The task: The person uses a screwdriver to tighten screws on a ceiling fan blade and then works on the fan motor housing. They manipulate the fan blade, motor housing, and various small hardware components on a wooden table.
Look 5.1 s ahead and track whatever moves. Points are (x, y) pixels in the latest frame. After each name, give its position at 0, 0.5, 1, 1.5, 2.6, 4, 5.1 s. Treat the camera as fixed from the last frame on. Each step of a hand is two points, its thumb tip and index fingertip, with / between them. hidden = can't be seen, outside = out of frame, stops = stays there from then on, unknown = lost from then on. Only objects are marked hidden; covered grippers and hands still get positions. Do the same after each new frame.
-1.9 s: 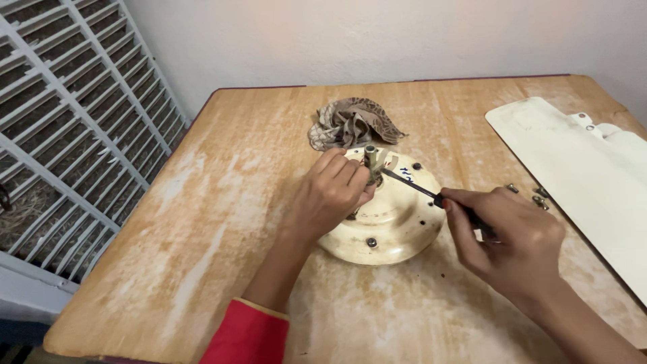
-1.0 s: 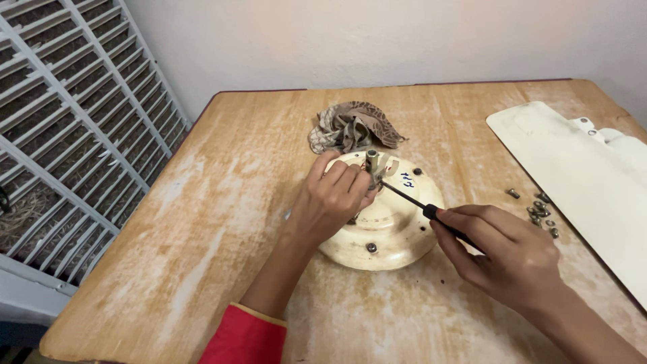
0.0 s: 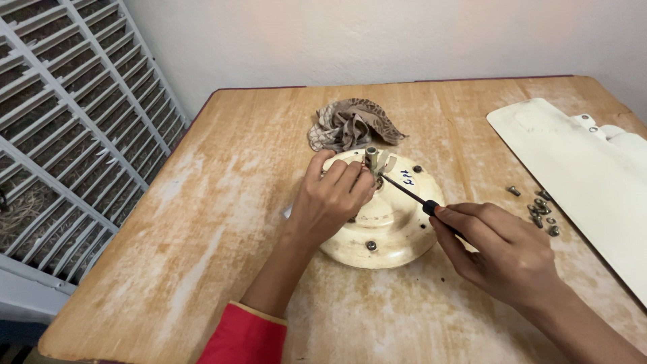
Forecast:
right hand: (437, 220)/(444, 212) (443, 227)/(439, 218) (440, 216)/(439, 198) (440, 211)/(440, 199) (437, 214)/(445, 195) (434, 209)/(442, 193) (433, 206)/(444, 195)

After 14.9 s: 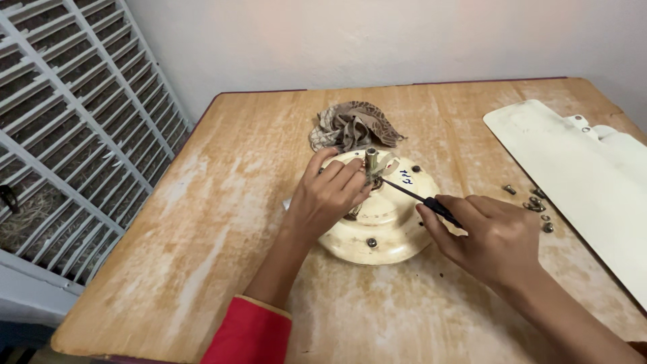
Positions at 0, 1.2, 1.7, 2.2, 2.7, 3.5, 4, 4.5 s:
black-handled screwdriver: (431, 203) (419, 212) (421, 208) (423, 206) (475, 162) (397, 192) (408, 190) (475, 193)
right hand: (423, 208)/(440, 202) (417, 222)/(432, 208) (411, 215)/(433, 213) (414, 209)/(432, 215) (468, 161)/(472, 161) (399, 177)/(385, 155) (405, 188)/(399, 154) (474, 203)/(473, 192)

